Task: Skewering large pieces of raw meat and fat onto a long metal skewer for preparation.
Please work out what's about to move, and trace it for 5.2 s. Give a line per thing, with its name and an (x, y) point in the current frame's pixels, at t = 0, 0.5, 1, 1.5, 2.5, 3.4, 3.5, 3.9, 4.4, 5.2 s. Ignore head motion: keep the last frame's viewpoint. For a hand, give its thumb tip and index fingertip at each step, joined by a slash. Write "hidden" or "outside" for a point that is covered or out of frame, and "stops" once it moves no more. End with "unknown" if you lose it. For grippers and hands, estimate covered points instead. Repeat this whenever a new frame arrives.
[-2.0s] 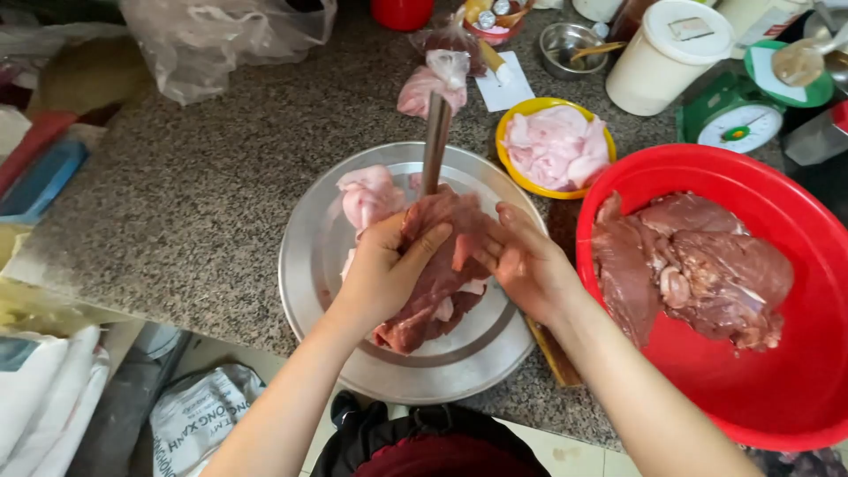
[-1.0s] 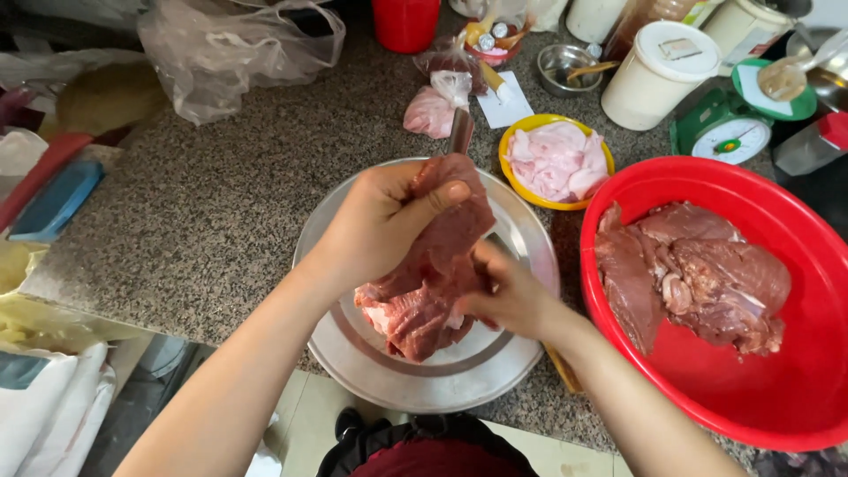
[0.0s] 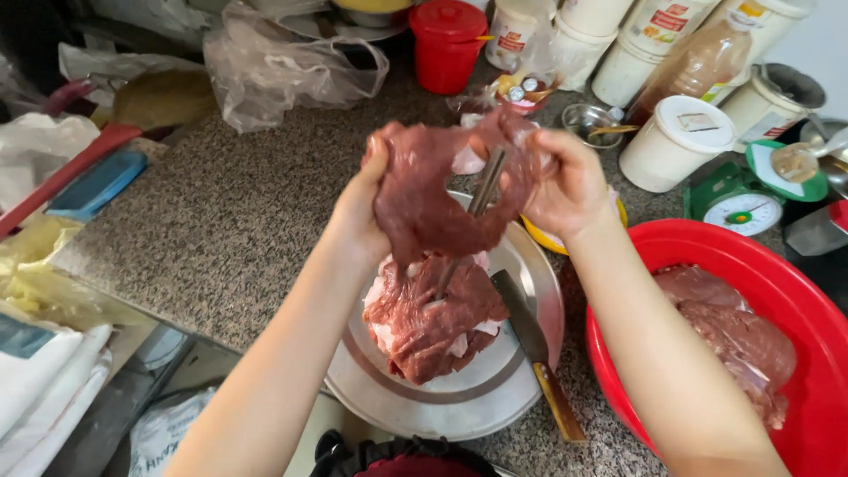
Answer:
slice of raw red meat: (444, 192) (446, 306) (440, 311) (434, 316) (437, 314) (434, 313) (434, 313) (442, 312) (436, 313) (441, 319)
left hand: (378, 117)/(411, 134) (417, 265)/(406, 268) (409, 272)/(403, 265) (413, 320)/(387, 305) (380, 278)/(378, 274) (399, 283)/(399, 268) (398, 284)/(401, 263) (395, 266)/(387, 274) (394, 274)/(393, 261) (281, 361)/(284, 348)
right hand: (531, 125)/(527, 137) (464, 260)/(461, 259) (442, 252)/(447, 241) (468, 297)/(467, 289) (459, 260)/(465, 257) (438, 279)/(422, 266) (438, 284)/(421, 269) (417, 257)/(430, 250) (431, 243)/(430, 233) (462, 245)/(467, 240)

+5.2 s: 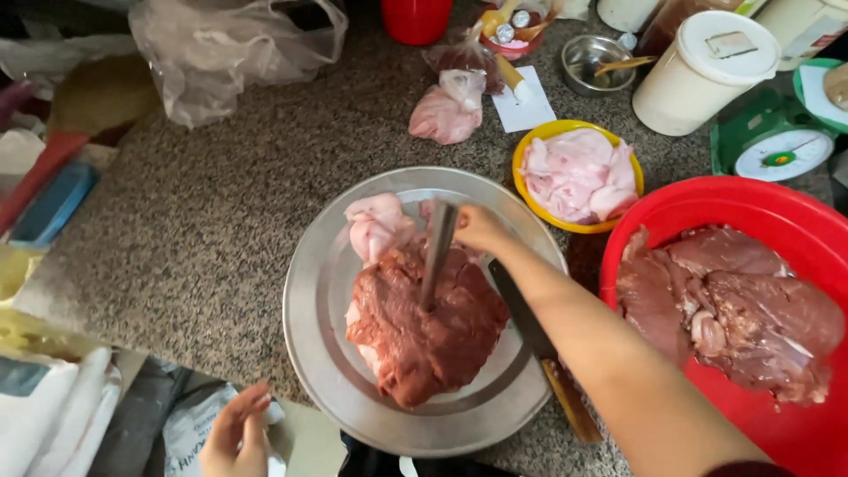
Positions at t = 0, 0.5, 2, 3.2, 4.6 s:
small ragged piece of pink fat: (432, 216) (457, 230) (583, 281) (564, 161) (421, 233)
large sheet of pale pink fat: (379, 225) (379, 225) (379, 225) (379, 225) (350, 225)
knife with wooden handle: (541, 347) (541, 347) (541, 347) (541, 347) (518, 345)
left hand: (255, 407)/(258, 390) (277, 410)/(288, 395) (583, 235)/(557, 236) (542, 97)/(532, 103) (342, 198)/(346, 210)
right hand: (450, 237)/(456, 230) (464, 218)/(468, 228) (649, 255)/(628, 242) (598, 148)/(586, 158) (541, 423)/(535, 408)

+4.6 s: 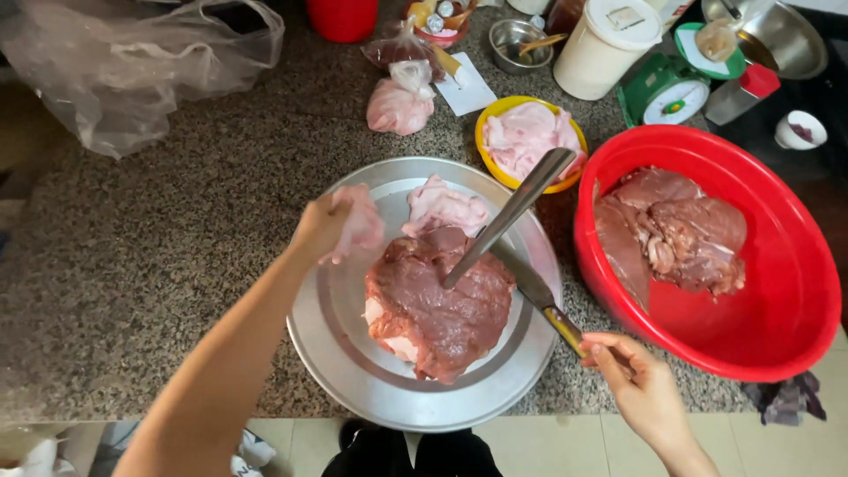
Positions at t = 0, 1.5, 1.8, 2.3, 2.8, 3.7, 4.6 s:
large sheet of pale pink fat: (354, 225) (410, 340) (411, 327) (429, 335) (533, 326) (525, 188) (520, 209)
knife with wooden handle: (541, 297) (536, 317) (536, 317) (536, 317) (536, 317) (536, 317) (553, 303)
left hand: (347, 198)/(347, 210) (435, 306)/(402, 344) (449, 296)/(441, 307) (403, 294)/(398, 316) (442, 271)/(423, 279) (463, 80)/(515, 130) (544, 123)/(529, 129)
right hand: (596, 349)/(585, 340) (419, 364)/(435, 321) (443, 346)/(437, 309) (477, 308)/(452, 297) (607, 280)/(577, 261) (583, 169)/(551, 172) (550, 349)/(562, 324)

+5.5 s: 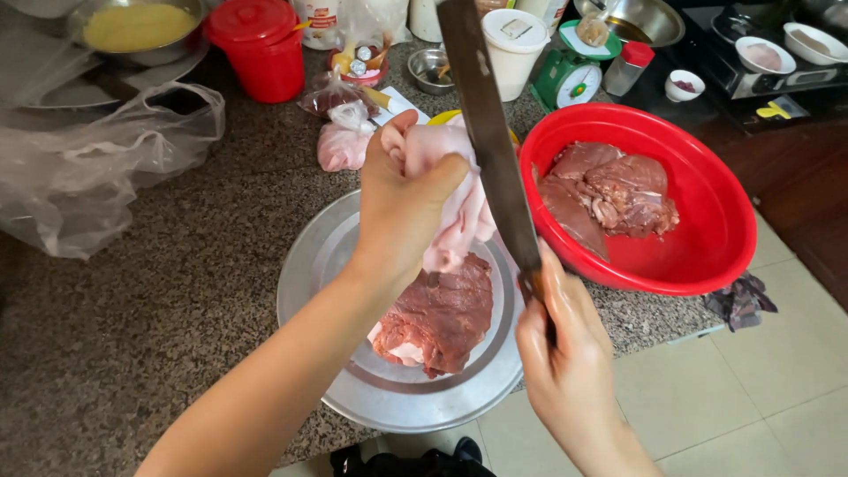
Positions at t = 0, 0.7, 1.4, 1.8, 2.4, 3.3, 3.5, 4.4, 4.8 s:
large sheet of pale pink fat: (453, 192) (448, 188) (446, 192) (438, 211) (441, 305) (433, 293) (431, 293) stops
knife with wooden handle: (506, 205) (538, 264) (503, 261) stops
left hand: (449, 162)/(417, 119) (459, 142)/(457, 138) (456, 180)/(488, 133) (449, 187)/(474, 134) (417, 273)/(411, 253) (399, 294)/(374, 262) (387, 287)/(367, 260) (395, 325)/(390, 324) (366, 312)/(367, 318)
right hand: (537, 305)/(542, 251) (546, 320)/(543, 290) (483, 217)/(447, 212) (487, 226)/(452, 261) (483, 271)/(463, 269) (437, 317)/(447, 313) (461, 311)/(470, 309) (455, 324)/(463, 334) (452, 341)/(451, 358)

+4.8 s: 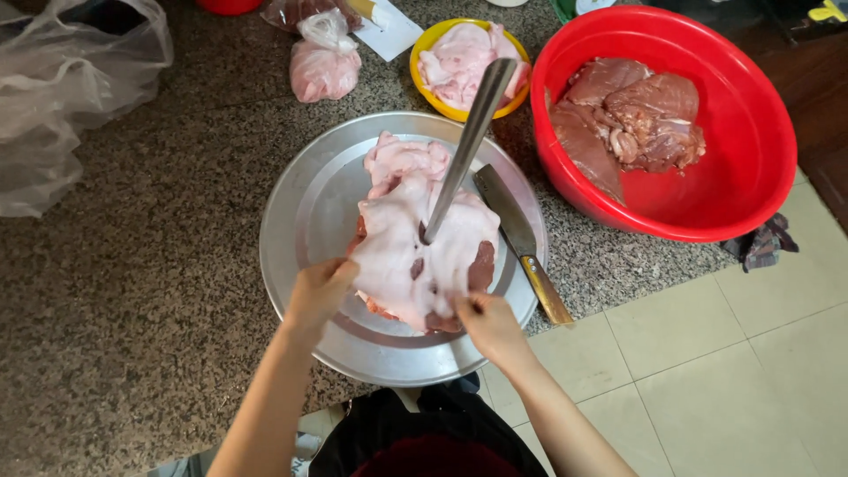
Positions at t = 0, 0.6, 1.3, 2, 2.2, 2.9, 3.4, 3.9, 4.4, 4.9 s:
left hand: (354, 270)/(356, 274) (388, 206)/(376, 219) (370, 174)/(364, 188) (366, 184)/(351, 188) (340, 206)/(332, 206) (375, 254)/(369, 262) (366, 262)/(364, 275) (389, 304)/(386, 309) (392, 248)/(398, 237) (415, 255)/(411, 240)
right hand: (451, 301)/(449, 317) (470, 196)/(482, 201) (495, 208)/(497, 213) (502, 213)/(506, 215) (509, 238)/(510, 242) (480, 248)/(477, 258) (497, 258)/(490, 275) (471, 273)/(473, 280) (487, 236)/(495, 234) (532, 305)/(543, 279)

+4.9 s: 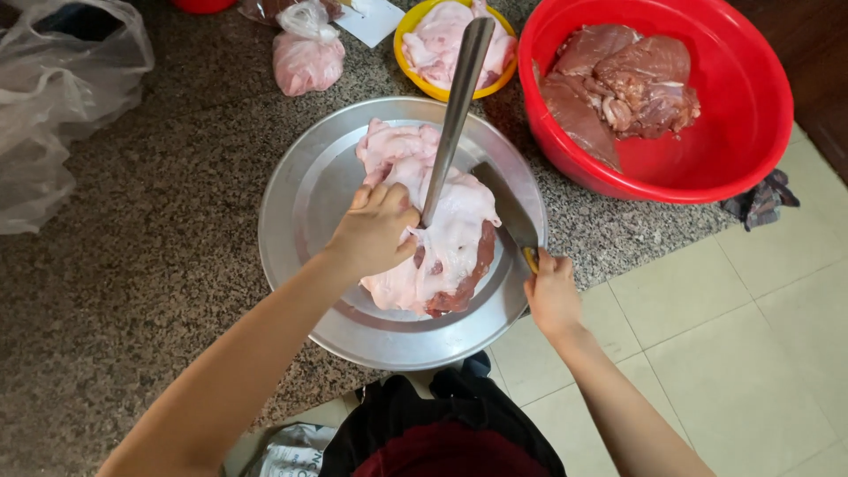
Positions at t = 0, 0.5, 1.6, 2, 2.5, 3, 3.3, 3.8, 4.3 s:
large sheet of pale pink fat: (432, 236) (423, 239) (415, 238) (422, 232) (421, 233) (429, 217) (424, 223) (421, 237) (425, 230)
knife with wooden handle: (522, 235) (483, 349) (472, 347) (535, 227) (588, 114) stops
left hand: (412, 240)/(407, 225) (406, 241)/(403, 232) (394, 223)/(396, 219) (415, 186)/(395, 171) (407, 180)/(398, 166) (418, 147)/(416, 147) (416, 150)/(410, 153) (348, 190)/(341, 198) (386, 211)/(377, 216)
right hand: (535, 282)/(544, 254) (521, 432)/(521, 392) (516, 428)/(519, 391) (534, 296)/(547, 267) (488, 193)/(493, 186) (480, 186)/(484, 190) (488, 179)/(492, 190) (513, 206)/(515, 213) (442, 244)/(468, 252)

